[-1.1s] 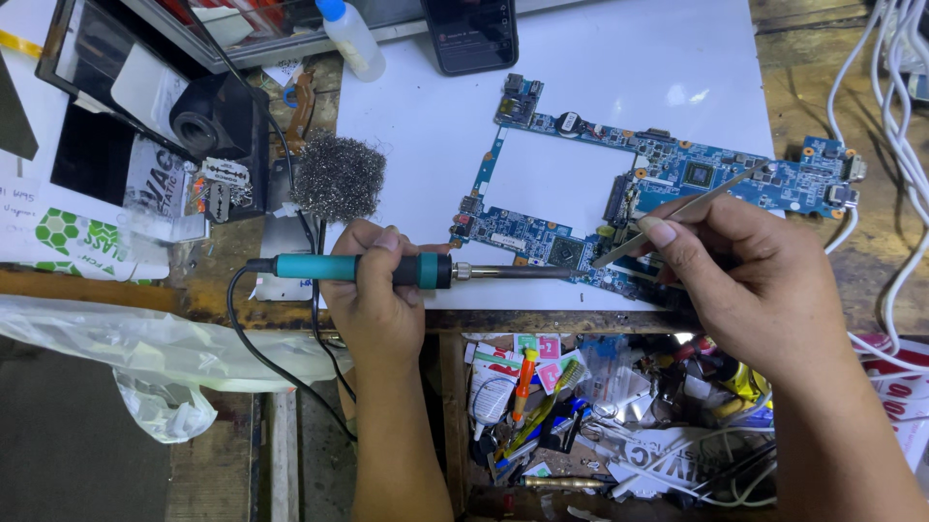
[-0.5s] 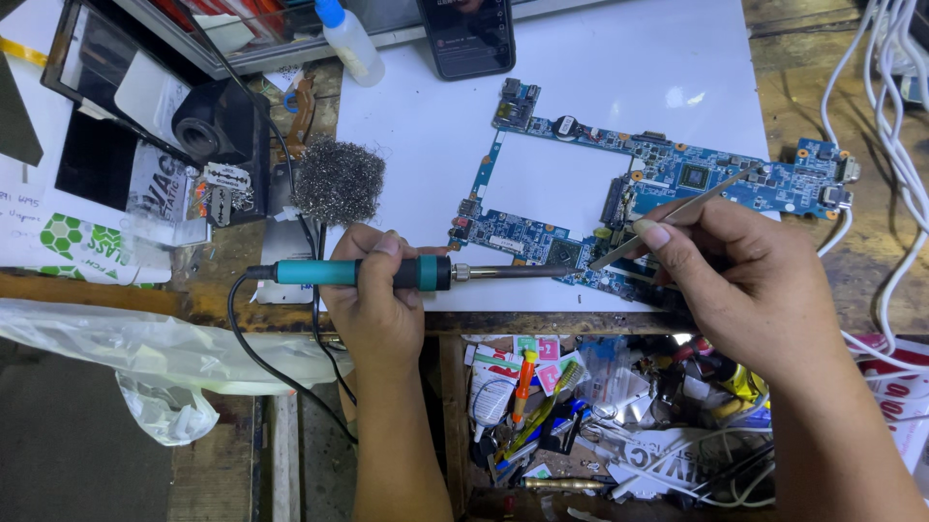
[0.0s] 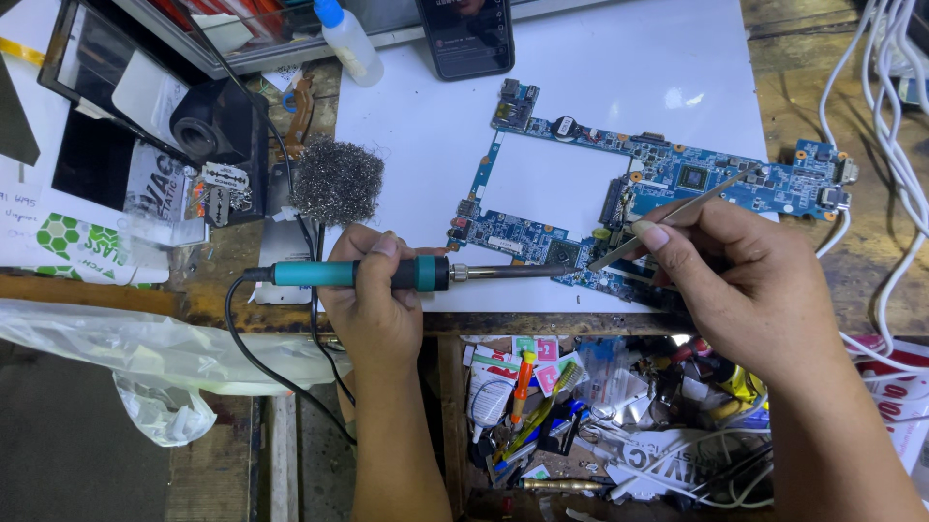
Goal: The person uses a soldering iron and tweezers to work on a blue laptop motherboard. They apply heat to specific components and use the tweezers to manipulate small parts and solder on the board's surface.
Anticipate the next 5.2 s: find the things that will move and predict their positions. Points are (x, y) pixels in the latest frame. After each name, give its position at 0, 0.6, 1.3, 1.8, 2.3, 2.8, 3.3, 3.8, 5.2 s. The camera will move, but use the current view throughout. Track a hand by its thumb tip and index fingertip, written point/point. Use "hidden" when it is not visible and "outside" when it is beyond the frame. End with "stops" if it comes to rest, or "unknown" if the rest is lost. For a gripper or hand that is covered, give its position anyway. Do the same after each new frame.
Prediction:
teal-handled soldering iron: (427, 273) (400, 260) (400, 255) (405, 253) (418, 245) (423, 245) stops
metal tweezers: (668, 222) (670, 222) (678, 214) (680, 213) (697, 208) (677, 213) (677, 213) (677, 213) (605, 248)
blue laptop motherboard: (653, 199) (653, 199) (653, 199) (653, 199) (653, 199) (653, 199) (653, 199) (653, 199) (632, 214)
left hand: (385, 245)/(388, 257) (326, 243)/(363, 252) (304, 246)/(364, 250) (316, 243)/(368, 247) (328, 235)/(374, 243) (338, 230)/(384, 241) (342, 231)/(380, 242) (335, 226)/(378, 236) (337, 223)/(385, 235)
right hand: (655, 238)/(649, 238) (656, 239)/(651, 236) (658, 234)/(655, 238) (659, 235)/(656, 238) (711, 223)/(732, 184) (639, 446)/(641, 413) (562, 505)/(550, 476) (627, 462)/(624, 430) (649, 271)/(631, 229)

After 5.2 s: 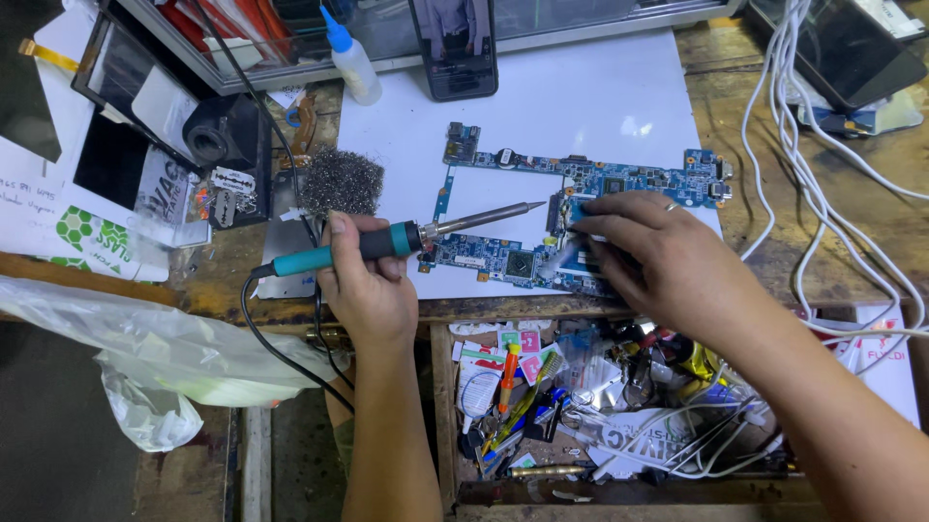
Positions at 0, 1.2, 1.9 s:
metal tweezers: (566, 248) (607, 237) (663, 147)
left hand: (330, 222)/(373, 233) (329, 224)/(373, 238) (335, 252)/(374, 235)
right hand: (600, 260)/(583, 224) (639, 262)/(617, 234) (699, 141)/(686, 128)

